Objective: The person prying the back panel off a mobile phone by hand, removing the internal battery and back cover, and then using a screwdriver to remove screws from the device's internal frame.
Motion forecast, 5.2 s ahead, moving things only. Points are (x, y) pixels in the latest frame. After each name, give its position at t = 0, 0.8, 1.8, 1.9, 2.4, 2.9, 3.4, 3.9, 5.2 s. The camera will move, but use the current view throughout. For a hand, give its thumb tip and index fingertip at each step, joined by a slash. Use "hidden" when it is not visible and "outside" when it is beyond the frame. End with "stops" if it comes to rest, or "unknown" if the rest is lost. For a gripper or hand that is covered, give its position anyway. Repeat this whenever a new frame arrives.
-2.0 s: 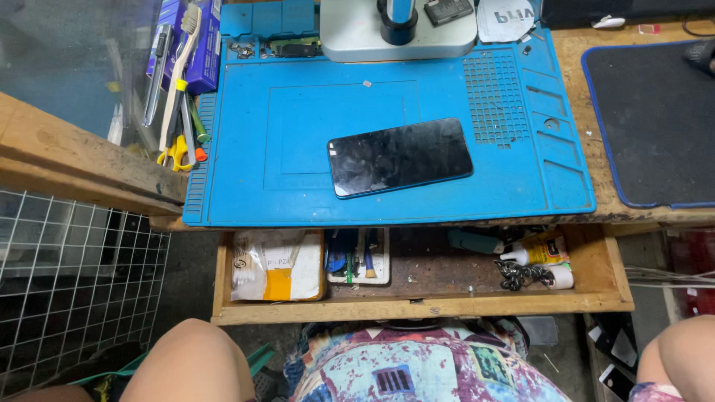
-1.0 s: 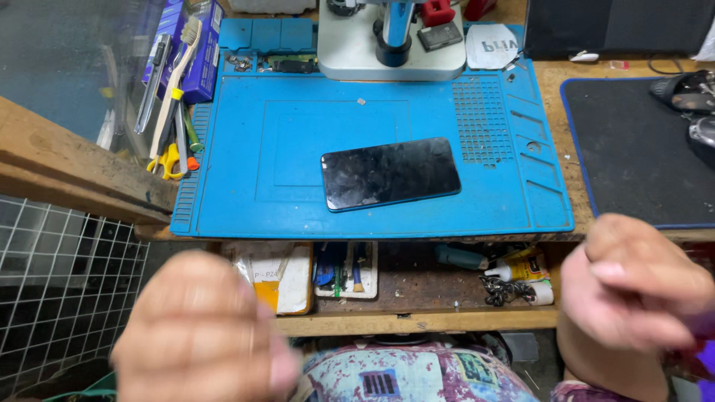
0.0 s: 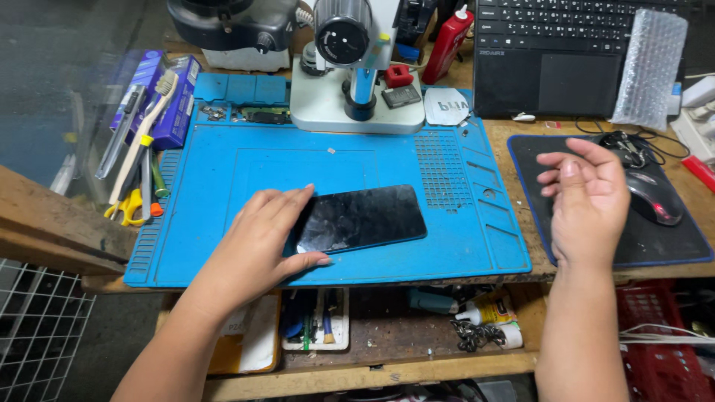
left hand: (326, 265)/(309, 186) (335, 256)/(320, 184) (338, 257)/(325, 190) stops
right hand: (569, 161)/(571, 148) (532, 168)/(540, 164) (491, 187)/(488, 181) (490, 187)/(488, 181) (484, 187)/(483, 181) stops

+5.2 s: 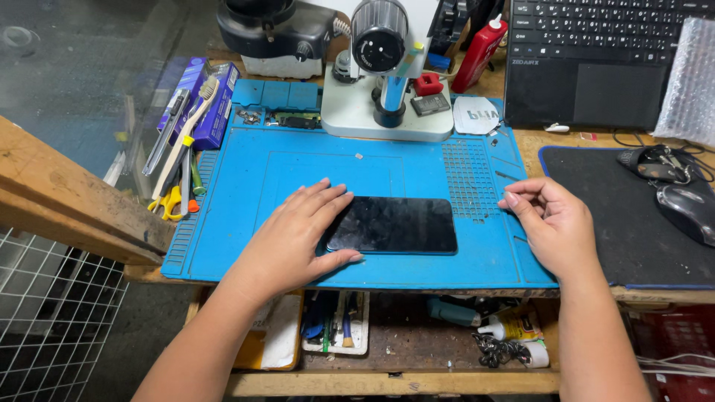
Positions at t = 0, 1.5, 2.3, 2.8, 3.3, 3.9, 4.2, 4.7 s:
left hand: (358, 258)/(348, 194) (357, 260)/(361, 242) (320, 229)/(311, 200) (337, 234)/(339, 202) (343, 235)/(348, 208) (343, 236)/(349, 210) (343, 240)/(349, 215) (343, 242)/(347, 215)
right hand: (509, 196)/(508, 192) (504, 200)/(502, 194) (500, 203)/(498, 198) (501, 203)/(500, 197) (503, 203)/(502, 196) (501, 205)/(500, 196) stops

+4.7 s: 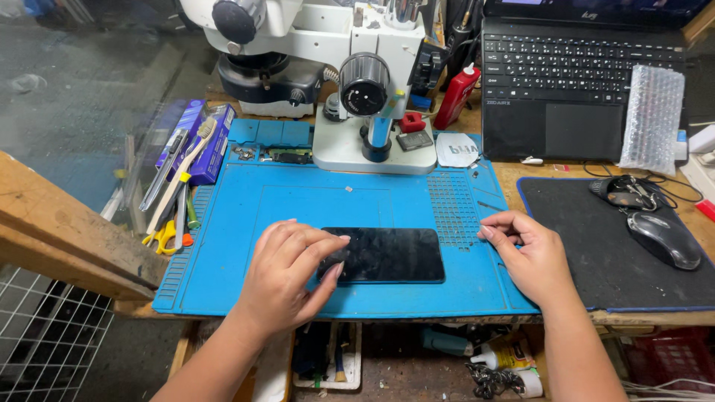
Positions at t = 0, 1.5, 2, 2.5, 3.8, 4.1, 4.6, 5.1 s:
blue smartphone with black screen: (381, 256) (381, 256) (380, 255) (391, 251) (397, 258) (398, 259) stops
left hand: (336, 267)/(340, 241) (337, 265)/(341, 240) (382, 272)/(356, 213) (384, 280)/(369, 225) (369, 268)/(396, 250) (372, 268)/(396, 249) (377, 271)/(396, 247) (383, 272)/(397, 246)
right hand: (485, 231)/(485, 225) (488, 229)/(486, 223) (485, 230)/(486, 221) (463, 218)/(463, 211) (448, 257)/(446, 250) (464, 261)/(446, 252) (485, 254)/(458, 235) (468, 271)/(447, 247)

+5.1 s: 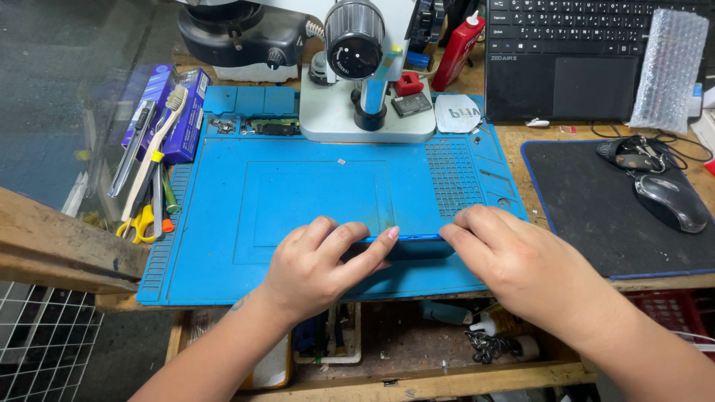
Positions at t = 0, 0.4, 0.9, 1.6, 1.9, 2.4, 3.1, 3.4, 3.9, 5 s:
blue smartphone with black screen: (402, 246) (401, 245) (398, 245) (400, 248) (397, 245) (395, 246) (406, 225) (382, 215) (411, 222) (420, 235)
small SIM card tray: hidden hidden (442, 233) (467, 246) (463, 253) stops
left hand: (381, 262)/(396, 234) (381, 261)/(395, 234) (381, 262)/(394, 231) (380, 260)/(373, 235) (379, 256)/(372, 224) (378, 260)/(373, 221) (379, 238)/(371, 199) (372, 201)/(394, 221) (407, 221)/(400, 189) (400, 230)/(415, 202)
right hand: (472, 258)/(450, 232) (474, 247)/(453, 224) (479, 236)/(457, 216) (471, 228)/(465, 218) (482, 221)/(485, 210) (475, 225)/(466, 200) (428, 269)/(447, 252) (368, 300)/(386, 248) (388, 284)/(405, 276) (376, 311)/(392, 295)

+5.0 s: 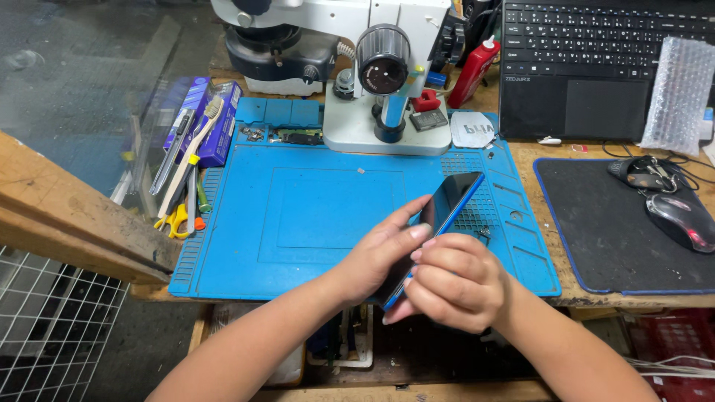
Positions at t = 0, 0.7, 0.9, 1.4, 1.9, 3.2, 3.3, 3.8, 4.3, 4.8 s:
blue smartphone with black screen: (437, 232) (432, 214) (434, 215) (421, 243) (422, 245) (421, 239) (420, 239) (416, 242) (438, 220) (433, 242)
left hand: (418, 228)/(432, 205) (407, 229)/(432, 206) (403, 221)/(432, 203) (414, 229)/(441, 204) (421, 253)/(445, 214) (417, 249)/(434, 211) (415, 247)/(435, 211) (407, 259)/(441, 208) (421, 247)/(444, 198) (407, 269)/(442, 219)
right hand: (394, 300)/(410, 284) (355, 317)/(385, 277) (369, 313)/(399, 256) (412, 283)/(436, 223) (418, 268)/(443, 215) (494, 151)/(474, 171) (498, 141)/(472, 167) (489, 170)/(465, 169) (465, 210)/(471, 174) (446, 256)/(469, 212)

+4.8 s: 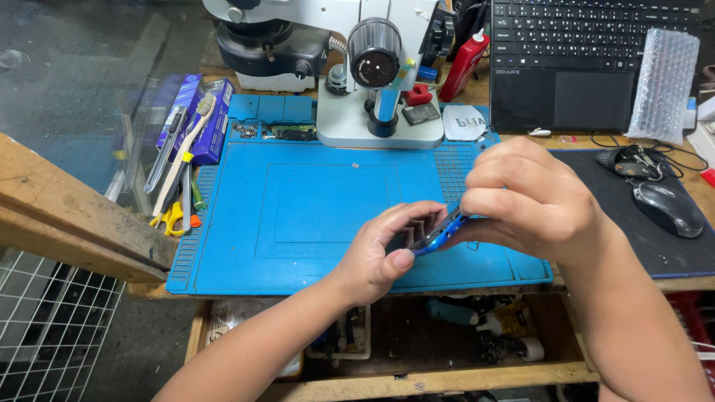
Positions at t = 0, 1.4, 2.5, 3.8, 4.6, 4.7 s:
blue smartphone with black screen: (431, 232) (444, 242) (404, 242) (418, 204) (424, 202) (424, 202)
left hand: (406, 259)/(439, 211) (411, 274)/(437, 184) (379, 290)/(418, 199) (427, 240)/(422, 149) (437, 247)/(430, 124) (441, 244)/(444, 129)
right hand: (444, 245)/(466, 201) (432, 232)/(446, 222) (399, 263)/(398, 227) (415, 253)/(441, 196) (420, 245)/(447, 183) (428, 249)/(466, 179)

